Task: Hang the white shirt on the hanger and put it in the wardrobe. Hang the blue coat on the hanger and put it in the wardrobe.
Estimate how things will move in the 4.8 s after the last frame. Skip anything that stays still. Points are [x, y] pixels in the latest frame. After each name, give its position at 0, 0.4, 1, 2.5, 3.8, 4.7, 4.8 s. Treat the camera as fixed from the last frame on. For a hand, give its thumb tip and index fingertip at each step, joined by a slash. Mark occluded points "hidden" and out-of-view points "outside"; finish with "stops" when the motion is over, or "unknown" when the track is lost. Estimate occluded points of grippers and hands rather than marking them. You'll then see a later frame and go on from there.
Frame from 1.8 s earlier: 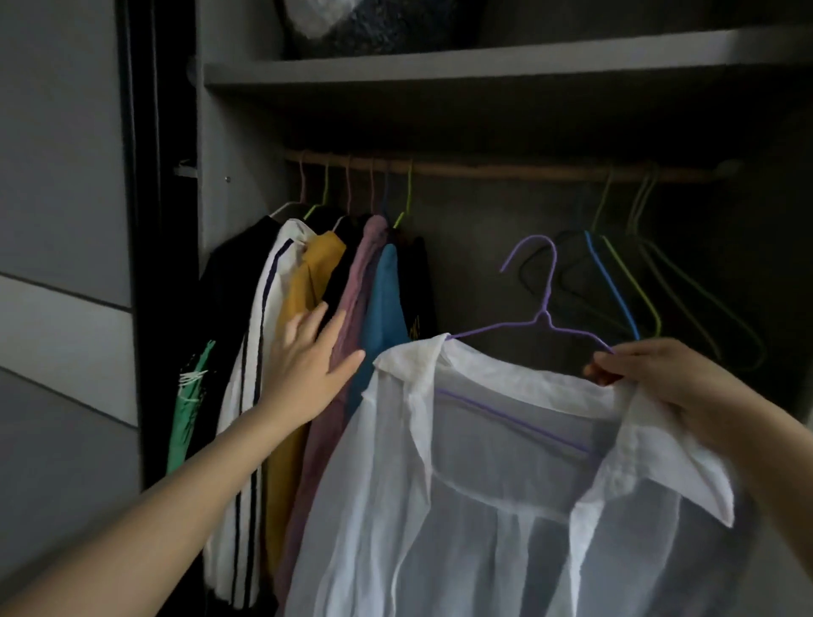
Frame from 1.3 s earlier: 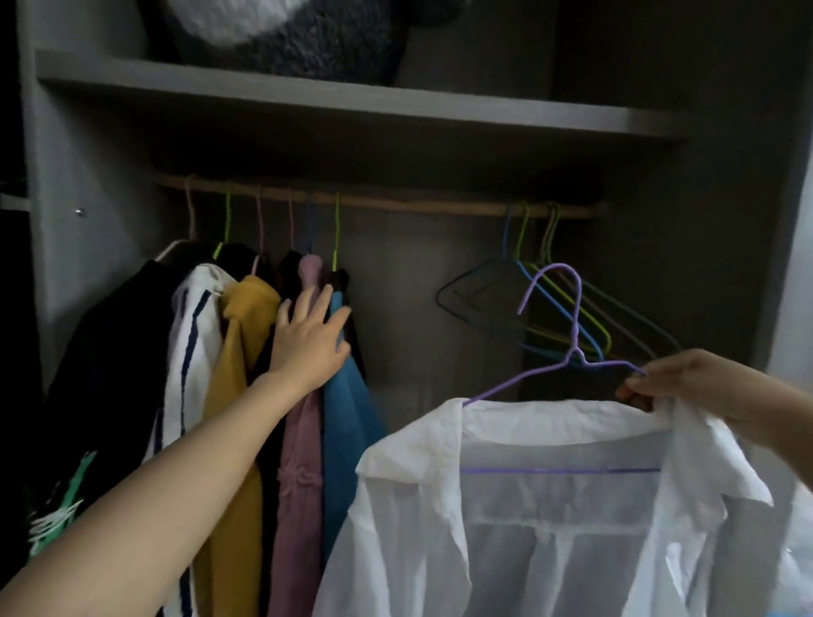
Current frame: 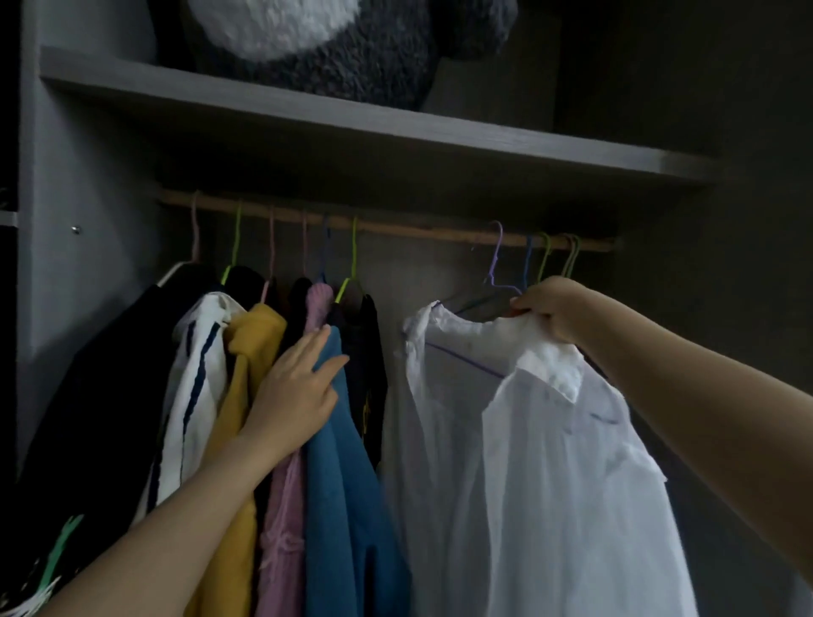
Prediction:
white shirt: [527, 464] [429, 412] [408, 421] [418, 480] hidden hidden hidden
purple hanger: [488, 299] [405, 259] [387, 274] [401, 269] hidden hidden hidden
blue hanger: [526, 274] [526, 274] [526, 274] [609, 338] hidden outside outside
left hand: [321, 395]/[336, 366] [364, 380]/[350, 326] [361, 378]/[350, 330] [433, 402]/[401, 337] unknown
right hand: [511, 309]/[514, 311] [423, 276]/[423, 277] [408, 261]/[416, 286] [697, 366]/[734, 394] unknown

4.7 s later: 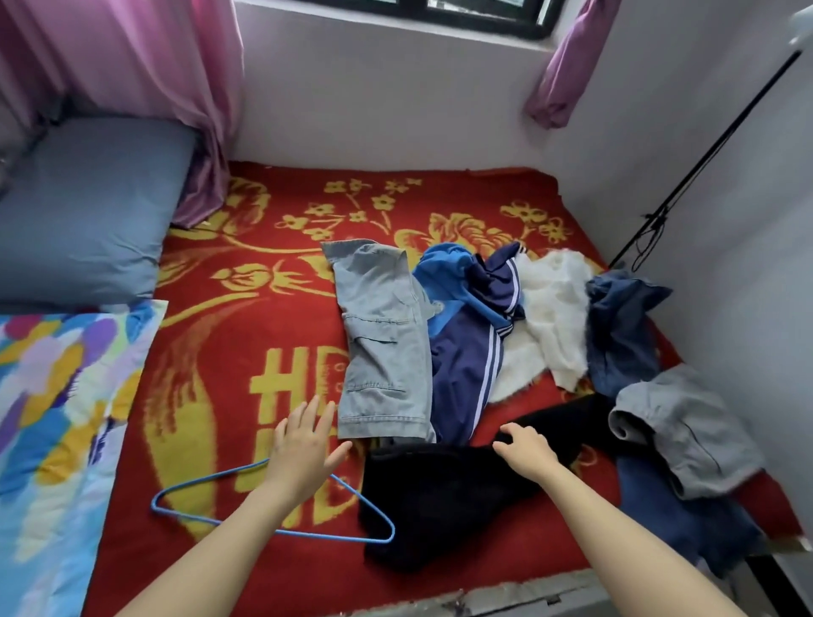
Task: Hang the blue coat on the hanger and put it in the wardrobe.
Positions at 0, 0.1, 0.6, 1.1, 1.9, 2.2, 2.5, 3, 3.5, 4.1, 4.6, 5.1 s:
blue and navy striped coat: [467, 333] [467, 333] [467, 333] [467, 333] [467, 335] [481, 336] [511, 337] [623, 316] [787, 258] [591, 365] [527, 432] [542, 439]
left hand: [354, 435]/[330, 402] [368, 428]/[340, 409] [435, 363]/[391, 373] [427, 370]/[404, 348] [436, 406]/[411, 386] [462, 417]/[431, 391] [495, 420]/[460, 372] [576, 315]/[525, 214] [631, 256]/[611, 170] [517, 267]/[501, 288] [476, 365]/[464, 381] [485, 344]/[488, 357]
right hand: [495, 442]/[503, 427] [496, 436]/[503, 423] [507, 358]/[517, 353] [497, 324]/[506, 305] [498, 375]/[486, 369] [504, 406]/[499, 409] [536, 371]/[535, 374] [690, 91]/[696, 94] outside [729, 233]/[746, 238] [483, 394]/[461, 366] [550, 393]/[573, 388]

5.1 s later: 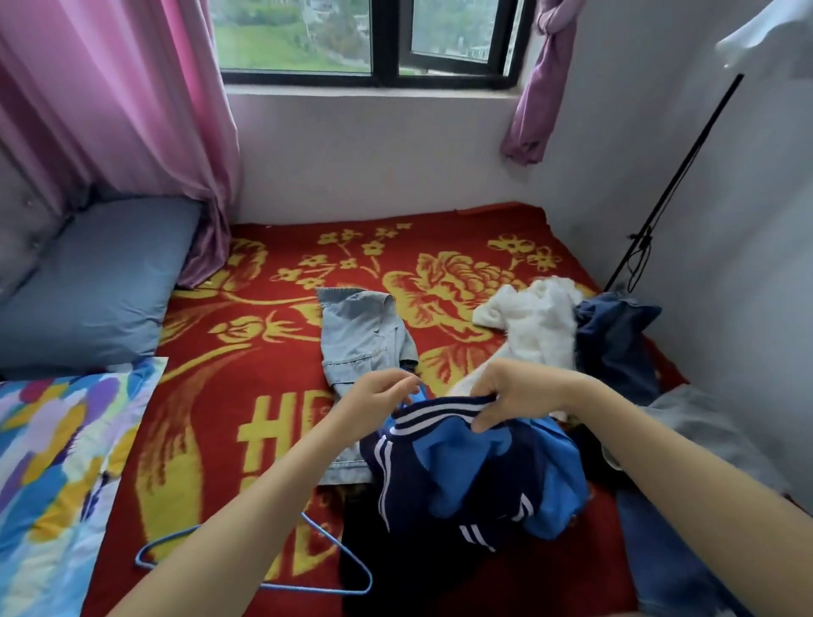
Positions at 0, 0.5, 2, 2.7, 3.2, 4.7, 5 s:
blue hanger: [273, 556] [273, 556] [273, 556] [273, 556] [299, 551] [325, 519] [258, 377]
blue and navy striped coat: [470, 471] [524, 500] [187, 403] [130, 426] [226, 459] [209, 480] [175, 478]
left hand: [415, 378]/[423, 391] [584, 516]/[614, 486] outside outside [110, 560]/[105, 560] [24, 484]/[26, 487] outside
right hand: [470, 423]/[495, 416] outside [240, 169]/[214, 172] [207, 345]/[184, 331] [327, 594]/[345, 543] [347, 516]/[356, 487] [322, 403]/[300, 333]

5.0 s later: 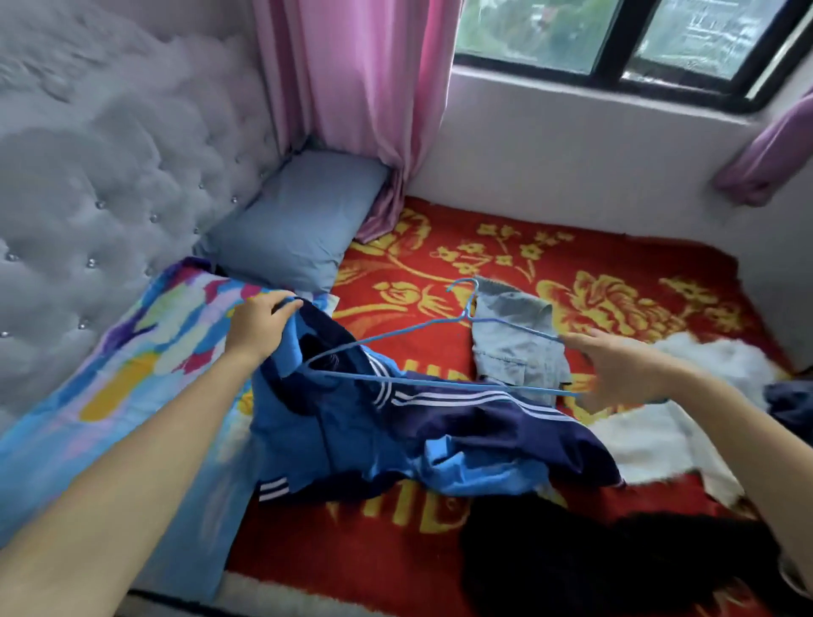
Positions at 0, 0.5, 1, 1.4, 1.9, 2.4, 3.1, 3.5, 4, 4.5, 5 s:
blue hanger: [460, 350] [398, 235] [401, 193] [424, 195] [442, 17] [454, 44] [376, 114] [446, 98] outside [439, 41] [468, 4]
blue and navy striped coat: [394, 413] [354, 407] [284, 332] [268, 326] [296, 285] [331, 265] [384, 243] [422, 242] [410, 206] [426, 215] [431, 216]
left hand: [296, 299]/[294, 297] [263, 129]/[267, 142] outside [309, 108]/[286, 113] outside outside [189, 15]/outside [340, 14]/[309, 17] outside [291, 122]/[310, 6] outside
right hand: [571, 403]/[550, 328] [514, 359]/[532, 255] [506, 275]/[552, 226] [502, 279]/[580, 226] [482, 281]/[498, 272] [458, 286]/[460, 284] [696, 80]/[704, 111] outside outside outside/[669, 35] outside/[635, 25]

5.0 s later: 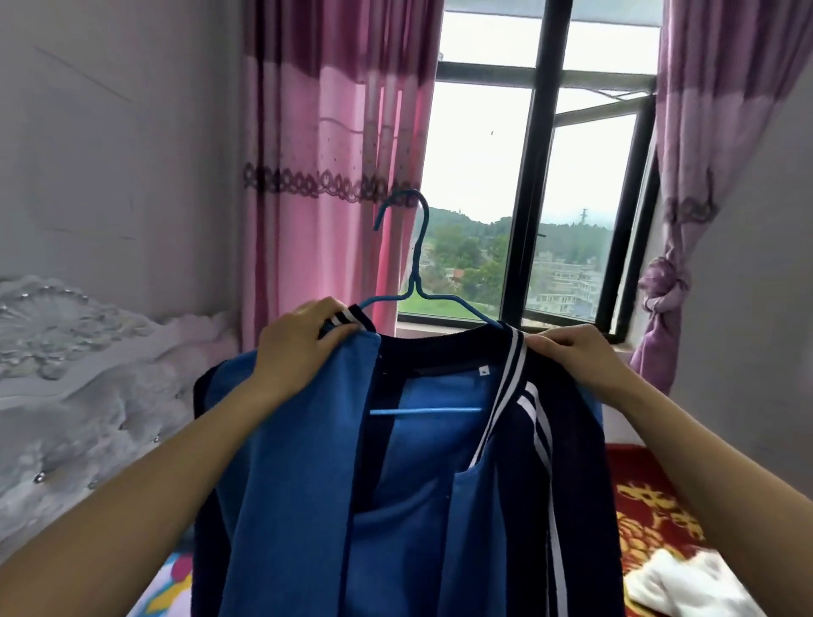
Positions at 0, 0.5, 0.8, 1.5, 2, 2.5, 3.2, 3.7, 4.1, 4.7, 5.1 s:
blue hanger: [417, 346] [396, 312] [360, 314] [300, 313] [139, 372] hidden hidden hidden hidden hidden hidden
blue and navy striped coat: [406, 483] [388, 464] [382, 467] [292, 478] outside hidden hidden hidden hidden hidden hidden
left hand: [350, 317]/[346, 316] [327, 281]/[324, 277] [291, 281]/[296, 275] [198, 268]/[195, 254] outside unknown
right hand: [519, 338]/[515, 351] [588, 371]/[578, 367] [597, 291]/[602, 327] [482, 339]/[484, 345] [387, 298]/[401, 330] [99, 404]/[169, 399] unknown

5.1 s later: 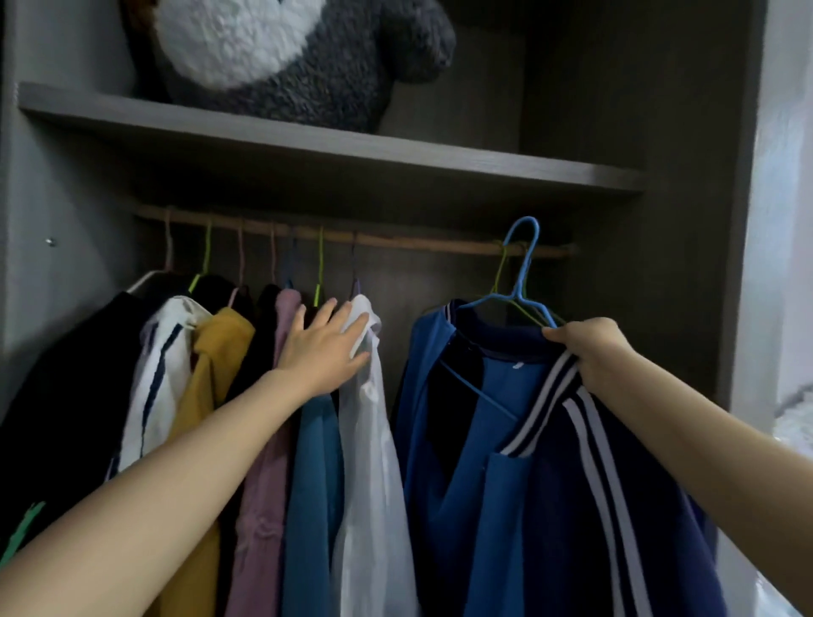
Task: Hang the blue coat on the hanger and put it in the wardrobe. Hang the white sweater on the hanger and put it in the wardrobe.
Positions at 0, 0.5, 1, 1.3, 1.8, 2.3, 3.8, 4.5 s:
blue hanger: [508, 337] [411, 279] [376, 286] [366, 292] [368, 294] [368, 294] hidden hidden
blue and navy striped coat: [533, 471] [392, 392] [382, 390] [368, 399] [359, 425] [359, 425] hidden hidden
lime green hanger: [502, 299] [502, 299] [502, 299] [502, 299] [497, 332] [497, 323] hidden hidden
left hand: [369, 345]/[367, 306] [338, 336]/[323, 299] [319, 343]/[313, 303] [315, 343]/[311, 304] [317, 345]/[311, 305] [355, 326]/[336, 292] unknown
right hand: [536, 333]/[547, 335] [436, 287]/[443, 286] [408, 302]/[414, 302] [392, 288]/[401, 311] [549, 346]/[551, 336] [547, 336]/[545, 341] unknown

